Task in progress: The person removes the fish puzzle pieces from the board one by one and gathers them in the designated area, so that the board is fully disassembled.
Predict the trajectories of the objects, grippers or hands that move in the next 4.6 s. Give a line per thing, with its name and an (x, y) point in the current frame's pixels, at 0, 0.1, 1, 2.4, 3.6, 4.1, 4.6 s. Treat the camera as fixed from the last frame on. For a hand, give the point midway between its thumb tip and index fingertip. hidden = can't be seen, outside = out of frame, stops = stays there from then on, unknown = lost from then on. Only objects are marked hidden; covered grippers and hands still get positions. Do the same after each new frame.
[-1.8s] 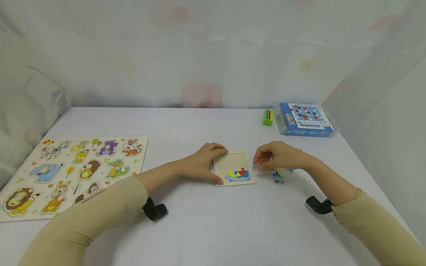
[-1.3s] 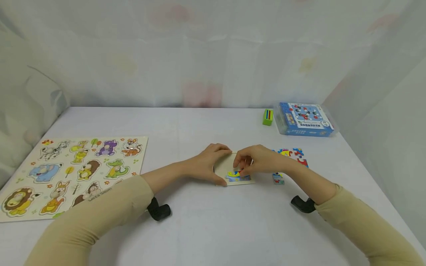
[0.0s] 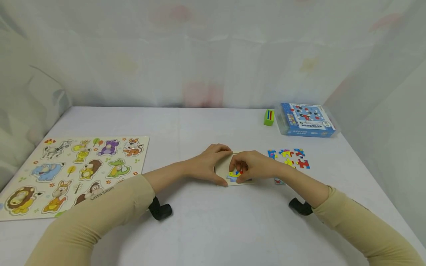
yellow and blue puzzle piece: (234, 176) (234, 176) (235, 176) (241, 171) (280, 165) (293, 176) (295, 177)
right hand: (230, 178) (230, 178) (230, 177) (237, 167) (277, 166) (290, 174) (292, 175)

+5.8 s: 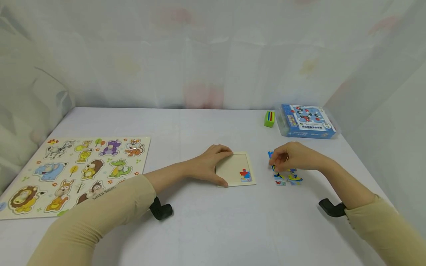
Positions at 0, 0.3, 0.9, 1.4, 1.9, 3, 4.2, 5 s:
red and blue puzzle piece: (246, 176) (246, 176) (246, 176) (246, 175) (245, 175) (246, 175) (259, 165) (299, 162)
right hand: (270, 170) (256, 171) (242, 174) (239, 176) (239, 178) (240, 178) (255, 164) (294, 161)

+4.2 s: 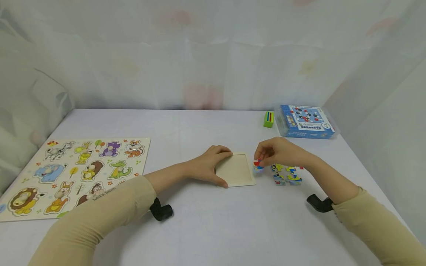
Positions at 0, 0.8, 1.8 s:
red and blue puzzle piece: (258, 166) (298, 162) (309, 177)
right hand: (254, 164) (293, 161) (305, 174)

